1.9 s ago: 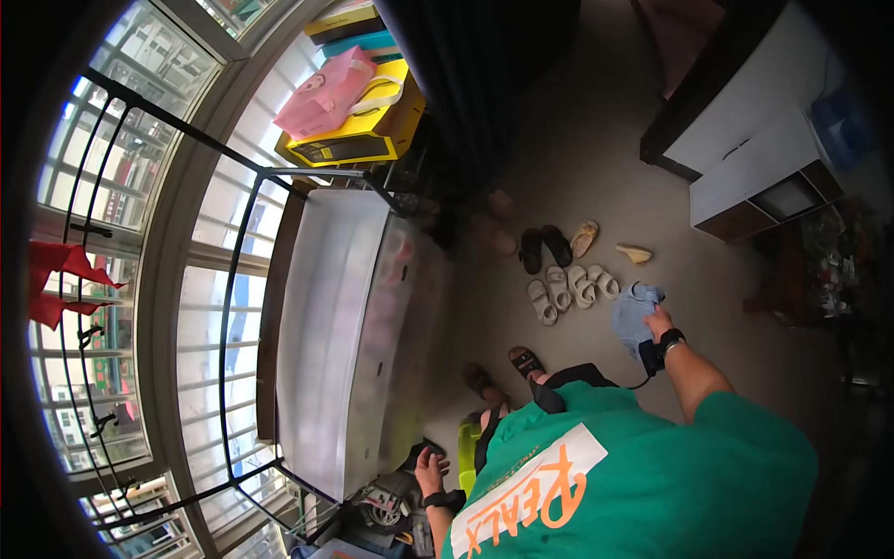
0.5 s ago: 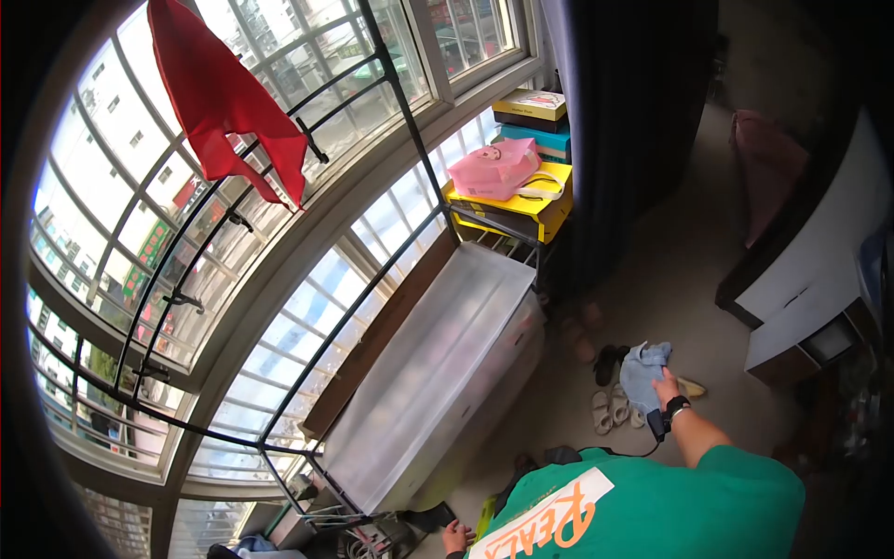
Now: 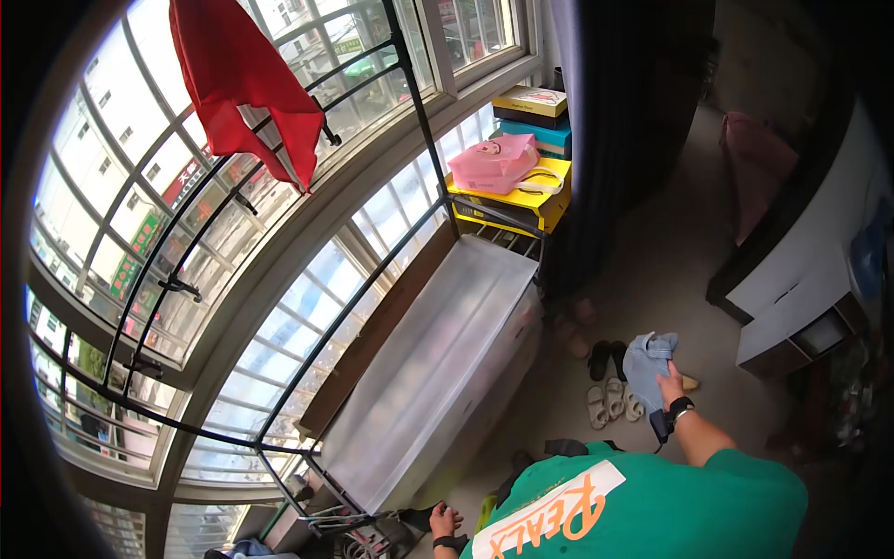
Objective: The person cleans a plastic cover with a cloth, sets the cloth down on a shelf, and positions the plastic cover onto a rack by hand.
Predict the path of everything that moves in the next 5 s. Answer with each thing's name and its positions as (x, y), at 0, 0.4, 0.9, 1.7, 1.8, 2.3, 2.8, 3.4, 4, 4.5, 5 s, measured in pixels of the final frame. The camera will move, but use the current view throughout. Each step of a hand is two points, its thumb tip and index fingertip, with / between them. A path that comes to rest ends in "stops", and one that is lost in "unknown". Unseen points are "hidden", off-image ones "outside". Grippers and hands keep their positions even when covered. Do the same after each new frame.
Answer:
blue-grey cloth: (647, 366) (645, 337) (583, 183) (598, 186) (602, 183) (603, 215) (586, 170) (526, 135) (521, 166) stops
left hand: (449, 508)/(443, 502) (458, 513)/(453, 508) (463, 481)/(458, 478) (502, 441)/(495, 442) (494, 437)/(487, 437) (467, 438)/(460, 437) (479, 437)/(470, 431) (484, 470)/(478, 471) (490, 460)/(481, 461) (480, 422)/(472, 423) (475, 426)/(469, 425)
right hand: (655, 377)/(664, 360) (655, 349)/(663, 331) (595, 198)/(603, 181) (609, 182)/(601, 179) (614, 182)/(607, 178) (618, 208)/(610, 206) (613, 167)/(599, 157) (551, 137)/(547, 126) (530, 166)/(531, 169) (530, 166)/(537, 178) (571, 193)/(573, 189)

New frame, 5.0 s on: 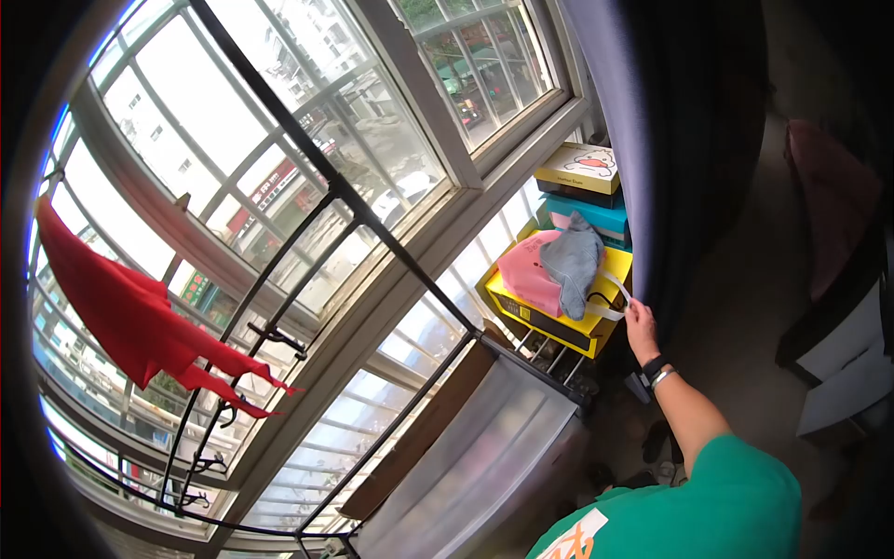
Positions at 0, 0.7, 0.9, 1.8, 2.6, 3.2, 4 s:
left hand: (502, 535)/(498, 530) outside outside outside outside outside outside
right hand: (627, 309)/(630, 300) (666, 434)/(668, 424) (657, 399)/(663, 386) outside (422, 533)/(407, 529) (387, 492)/(379, 492) (456, 527)/(449, 526)

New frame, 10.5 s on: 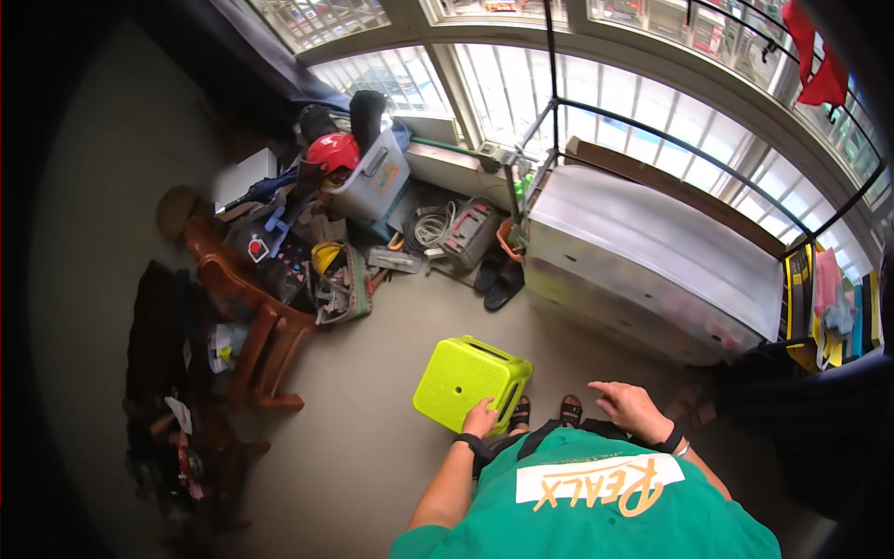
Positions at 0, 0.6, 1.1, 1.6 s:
lime green plastic stool: (469, 386) (449, 390) (478, 411) (489, 414)
left hand: (493, 412)/(491, 400) (433, 449)/(438, 442) (470, 413)/(472, 409) (457, 424)/(455, 398)
right hand: (598, 403)/(593, 387) (545, 427)/(542, 407) (583, 454)/(585, 433) (604, 468)/(607, 445)

